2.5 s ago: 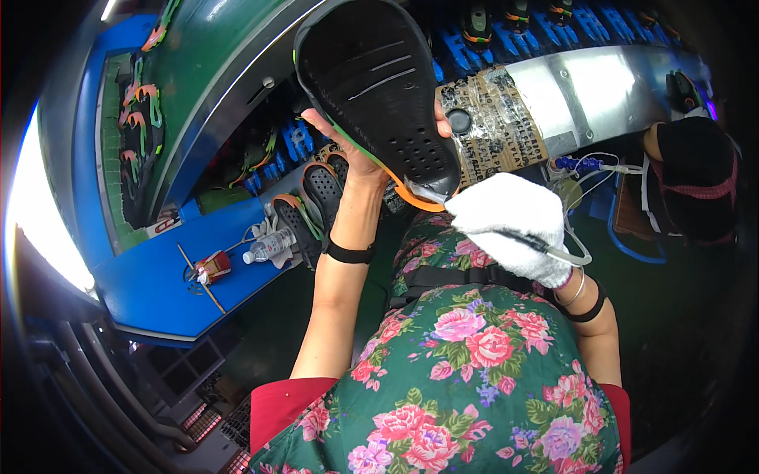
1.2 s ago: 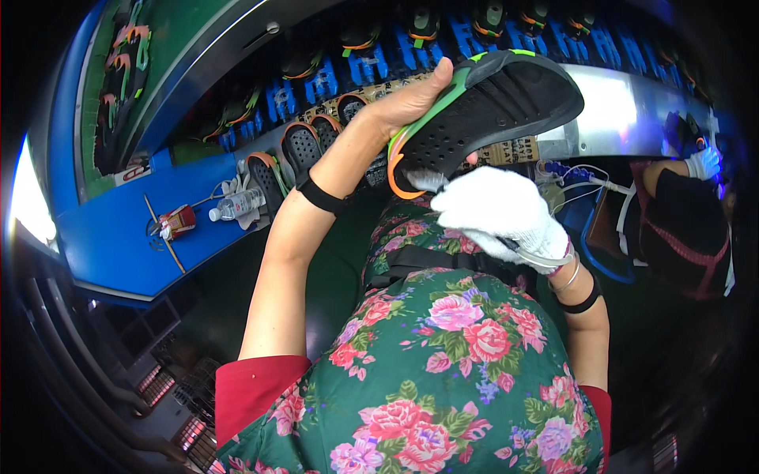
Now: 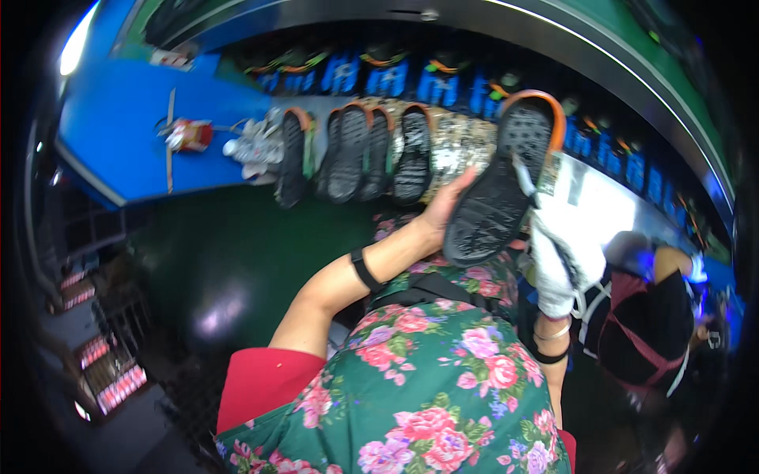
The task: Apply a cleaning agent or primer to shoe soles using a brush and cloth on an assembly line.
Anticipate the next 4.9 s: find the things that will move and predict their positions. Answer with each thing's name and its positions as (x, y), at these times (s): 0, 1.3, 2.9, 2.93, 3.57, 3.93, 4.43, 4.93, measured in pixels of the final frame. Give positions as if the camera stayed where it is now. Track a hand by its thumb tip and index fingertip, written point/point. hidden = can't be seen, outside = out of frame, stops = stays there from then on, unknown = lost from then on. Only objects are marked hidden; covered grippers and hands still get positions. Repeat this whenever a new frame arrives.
black shoe sole with orange and green trim: (504, 178) (498, 137) (540, 161) (539, 158) (500, 161) (473, 162) (461, 164) (461, 164)
applicator brush with feed tube: (537, 213) (532, 205) (502, 265) (507, 255) (545, 227) (521, 232) (527, 228) (522, 210)
left hand: (465, 162)/(514, 179) (461, 120)/(535, 140) (499, 123)/(538, 153) (500, 124)/(538, 154) (472, 140)/(511, 164) (454, 153)/(478, 164) (420, 171)/(415, 154) (291, 196)/(295, 199)
right hand: (536, 221)/(539, 210) (516, 216)/(521, 206) (485, 273)/(481, 264) (492, 269)/(491, 259) (533, 218)/(534, 206) (506, 224)/(507, 212) (516, 223)/(517, 211) (526, 212)/(529, 201)

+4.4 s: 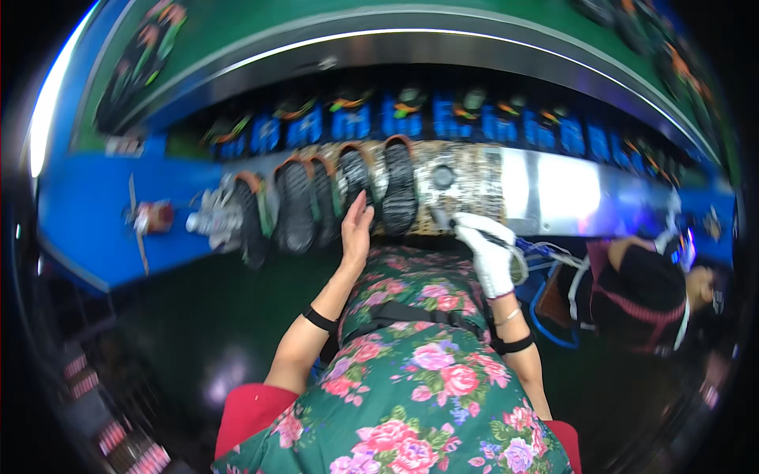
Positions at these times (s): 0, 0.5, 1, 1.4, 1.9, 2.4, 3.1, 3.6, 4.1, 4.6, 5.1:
black shoe sole with orange and green trim: (251, 220) (255, 221) (285, 196) (334, 199) (331, 179) (256, 212) (264, 211) stops
black shoe sole with orange and green trim: hidden hidden hidden hidden hidden hidden hidden outside (348, 17) (386, 216) (447, 238)
applicator brush with feed tube: (474, 232) (468, 216) (474, 219) (485, 226) (476, 227) (462, 229) (475, 230) (485, 240) (508, 235) (504, 247) (513, 247)
left hand: (366, 207)/(359, 191) (261, 255)/(265, 257) (245, 246)/(240, 240) (260, 232)/(255, 215) (248, 225)/(247, 209) (251, 250)/(260, 246) (346, 119)/(347, 97) outside (251, 49)/(248, 35) (383, 125)/(391, 134) (416, 180)/(480, 231)
right hand: (462, 231)/(461, 219) (471, 217)/(472, 206) (477, 218)/(477, 205) (478, 226)/(477, 215) (472, 226)/(470, 215) (456, 228)/(452, 216) (465, 228)/(464, 216) (475, 237)/(476, 225) (499, 232)/(499, 217) (497, 250)/(503, 227) (505, 255)/(509, 230)

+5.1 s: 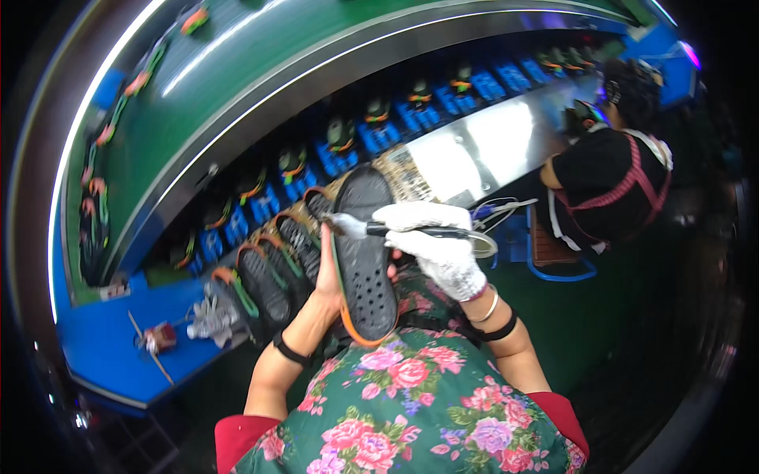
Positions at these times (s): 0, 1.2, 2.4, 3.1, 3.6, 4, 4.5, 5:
black shoe sole with orange and green trim: (364, 255) (353, 251) (348, 242) (333, 218) (322, 212) (315, 206) (299, 205) (290, 199)
applicator brush with feed tube: (397, 230) (343, 235) (356, 233) (356, 247) (367, 254) (366, 273) (374, 265) (382, 271)
left hand: (315, 226)/(388, 234) (299, 246)/(360, 218) (292, 240)/(345, 208) (279, 226)/(352, 199) (271, 224)/(355, 199) (262, 220)/(343, 190) (244, 221)/(323, 179) (232, 227)/(313, 177)
right hand: (394, 240)/(385, 219) (353, 253)/(340, 250) (364, 259)/(345, 249) (364, 261)/(348, 248) (363, 275)/(349, 272) (369, 286)/(356, 281) (374, 285)/(359, 280) (376, 281)/(368, 276)

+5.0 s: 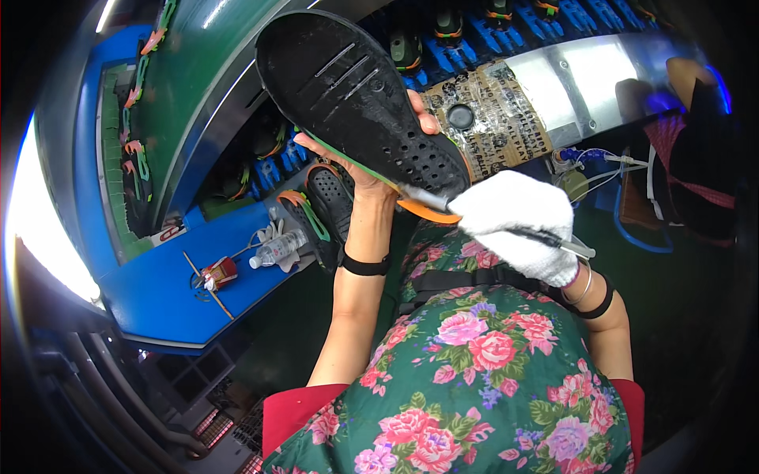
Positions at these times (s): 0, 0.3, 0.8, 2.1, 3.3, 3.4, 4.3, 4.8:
black shoe sole with orange and green trim: (362, 115) (354, 107) (374, 102) hidden (463, 142) (469, 146) (462, 156) (461, 155)
applicator brush with feed tube: (486, 220) (493, 218) (499, 211) (496, 228) (534, 178) (544, 170) (532, 171) (515, 170)
left hand: (285, 156)/(393, 85) (277, 155)/(380, 72) (291, 138)/(396, 64) unknown
right hand: (475, 231)/(468, 226) (478, 227)/(472, 222) (489, 223)/(490, 220) (486, 254)/(477, 252) (516, 200)/(511, 191) (526, 177)/(521, 166) (523, 185)/(515, 172) (507, 191)/(490, 171)

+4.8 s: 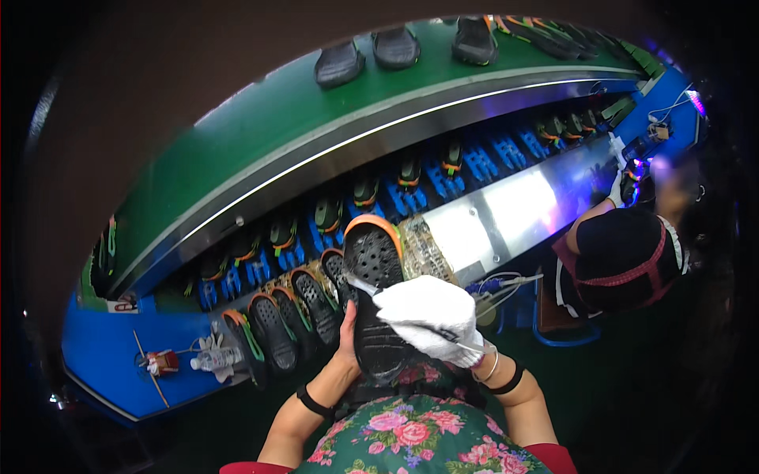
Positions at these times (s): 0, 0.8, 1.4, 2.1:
black shoe sole with orange and green trim: (377, 296) (351, 258) (332, 238) (345, 237)
applicator brush with feed tube: (401, 306) (408, 293) (397, 327) (396, 319)
left hand: (348, 297)/(390, 291) (320, 260)/(386, 246) (303, 248)/(363, 223) (302, 236)/(372, 217)
right hand: (397, 320)/(383, 307) (395, 318)/(381, 305) (393, 344)/(382, 340) (387, 334)/(381, 330)

